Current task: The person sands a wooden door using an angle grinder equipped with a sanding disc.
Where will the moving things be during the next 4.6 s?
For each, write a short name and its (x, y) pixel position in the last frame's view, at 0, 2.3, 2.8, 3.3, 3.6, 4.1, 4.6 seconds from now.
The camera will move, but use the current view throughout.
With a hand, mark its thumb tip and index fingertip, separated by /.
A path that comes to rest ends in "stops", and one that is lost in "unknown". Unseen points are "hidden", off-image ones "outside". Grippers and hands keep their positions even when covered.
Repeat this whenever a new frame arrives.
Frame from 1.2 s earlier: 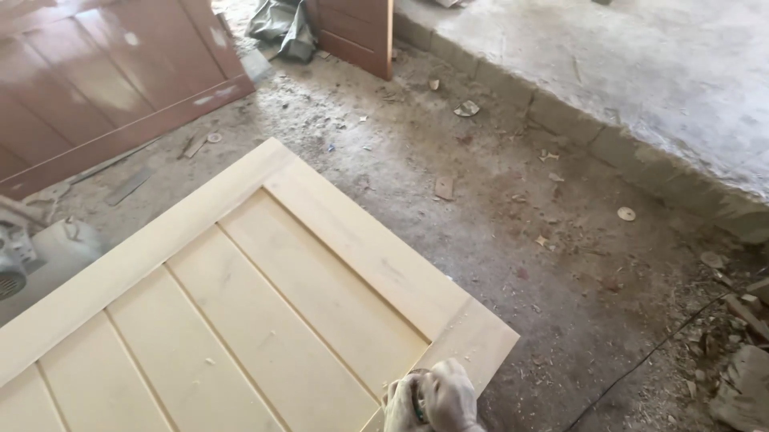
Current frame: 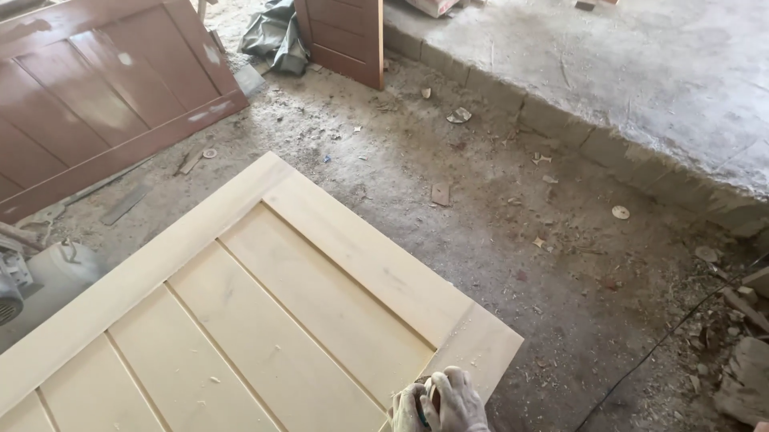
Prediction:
teal corded angle grinder: (428, 404) outside outside outside outside outside outside
left hand: (425, 395)/(422, 389) outside unknown
right hand: (421, 402)/(429, 380) (427, 431)/(426, 425) (541, 352)/(540, 359) outside outside outside outside

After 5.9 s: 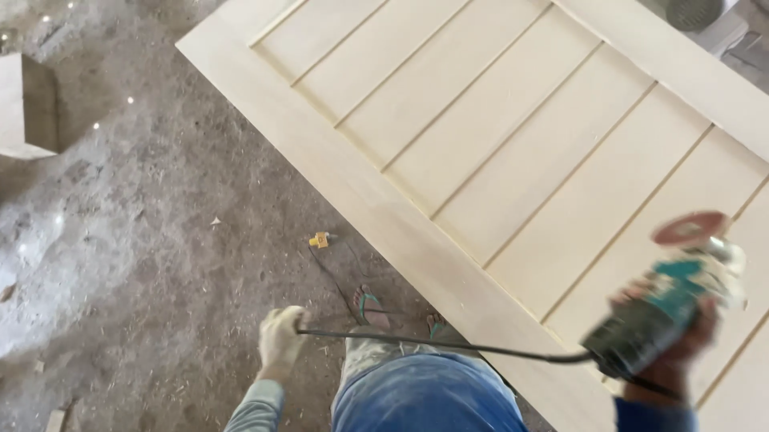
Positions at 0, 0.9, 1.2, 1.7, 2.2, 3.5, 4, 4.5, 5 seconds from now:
teal corded angle grinder: (667, 302) (518, 210) (441, 143) (384, 104) (363, 109) (410, 155) (451, 121) (488, 73) (438, 93)
left hand: (304, 316)/(305, 311) (338, 152)/(320, 144) (346, 160)/(325, 148) (349, 166)/(327, 153) (346, 165)/(324, 152) (345, 164)/(321, 150) (341, 163)/(320, 153) stops
right hand: (712, 305)/(655, 282) (498, 209)/(514, 202) (427, 150)/(446, 139) (373, 117)/(392, 104) (351, 120)/(371, 106) (398, 166)/(417, 151) (437, 130)/(457, 114) (472, 78)/(490, 71) (426, 102)/(443, 92)

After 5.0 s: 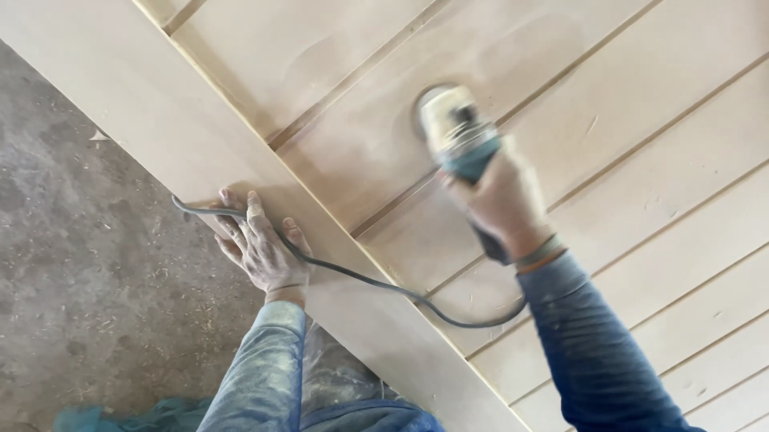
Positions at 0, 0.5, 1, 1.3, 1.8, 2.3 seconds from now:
teal corded angle grinder: (467, 156) (411, 175) (389, 169) (374, 166) (516, 81) (448, 112)
right hand: (445, 173)/(476, 150) (401, 198)/(432, 165) (377, 188)/(410, 160) (368, 191)/(398, 156) (485, 88)/(523, 63) (425, 131)/(459, 105)

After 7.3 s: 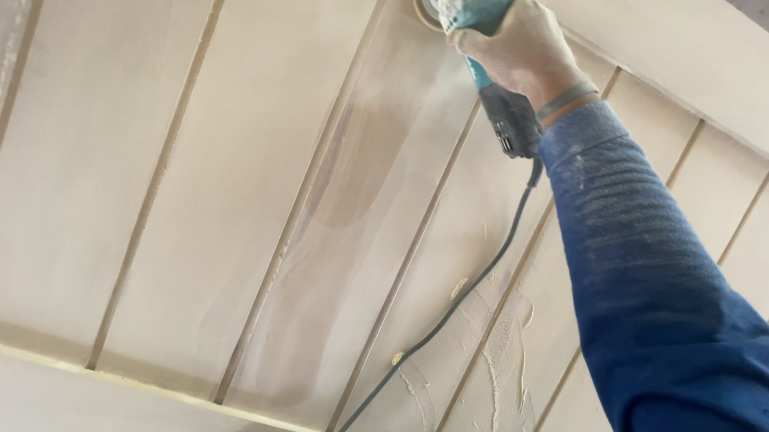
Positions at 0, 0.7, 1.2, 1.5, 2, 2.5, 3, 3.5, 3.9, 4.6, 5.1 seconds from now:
teal corded angle grinder: (483, 42) (509, 129) (457, 224) (407, 297) (427, 217) (523, 74) (431, 145) (339, 328) (396, 164) (493, 40) (551, 74)
right hand: (453, 41)/(483, 24) (480, 142)/(506, 115) (440, 249)/(473, 218) (413, 325)/(435, 285) (420, 254)/(441, 211) (492, 82)/(513, 65) (414, 174)/(442, 135) (363, 343)/(365, 296) (396, 197)/(416, 161) (455, 44)/(487, 27) (516, 76)/(536, 72)

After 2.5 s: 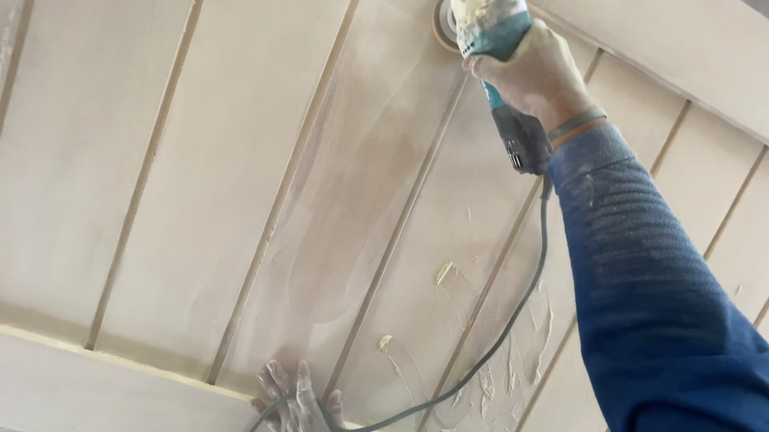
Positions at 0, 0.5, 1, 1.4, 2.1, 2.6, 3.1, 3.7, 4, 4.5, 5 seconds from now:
teal corded angle grinder: (500, 54) (410, 126) (324, 307) (376, 146) (467, 21) (527, 53) (494, 113) (504, 64) (468, 128) (405, 264) (339, 379)
left hand: (334, 389)/(298, 364) (338, 392)/(297, 365) (328, 398)/(279, 374) (345, 307)/(296, 281) (346, 301)/(301, 273) (345, 298)/(302, 270) (347, 297)/(306, 271) (345, 300)/(304, 273) (344, 300)/(307, 272) (293, 391)/(270, 339) outside/(226, 410)
right hand: (468, 64)/(490, 46) (394, 155)/(421, 117) (347, 322)/(350, 277) (377, 178)/(396, 143) (430, 26)/(462, 9) (492, 56)/(513, 52) (470, 131)/(498, 104) (471, 74)/(496, 55) (443, 149)/(473, 125) (395, 289)/(427, 256) (353, 406)/(359, 358)

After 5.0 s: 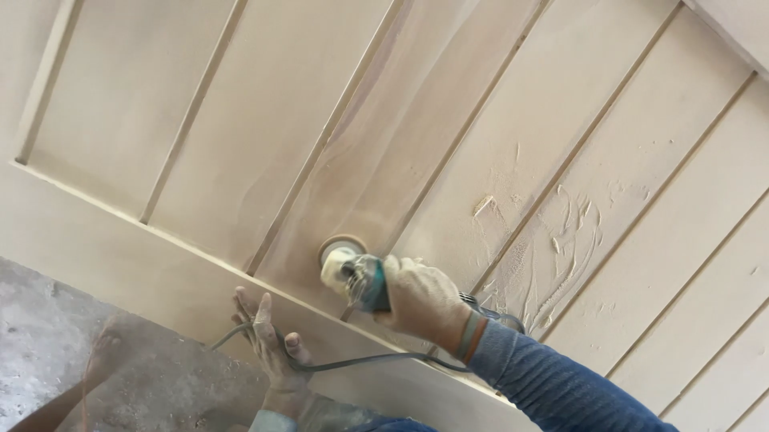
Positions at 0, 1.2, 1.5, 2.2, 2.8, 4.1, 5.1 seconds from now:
teal corded angle grinder: (370, 283) (319, 270) (355, 291) (311, 289) (463, 119) (405, 223) (452, 128)
left hand: (290, 335)/(264, 294) (291, 338)/(255, 302) (284, 351)/(246, 316) (292, 342)/(252, 308) (329, 298)/(295, 270) (365, 392)/(338, 358) (513, 188)/(451, 156)
right hand: (380, 309)/(392, 268) (329, 299)/(345, 255) (363, 318)/(373, 271) (325, 309)/(337, 268) (433, 133)/(459, 112) (383, 243)/(412, 213) (428, 152)/(450, 118)

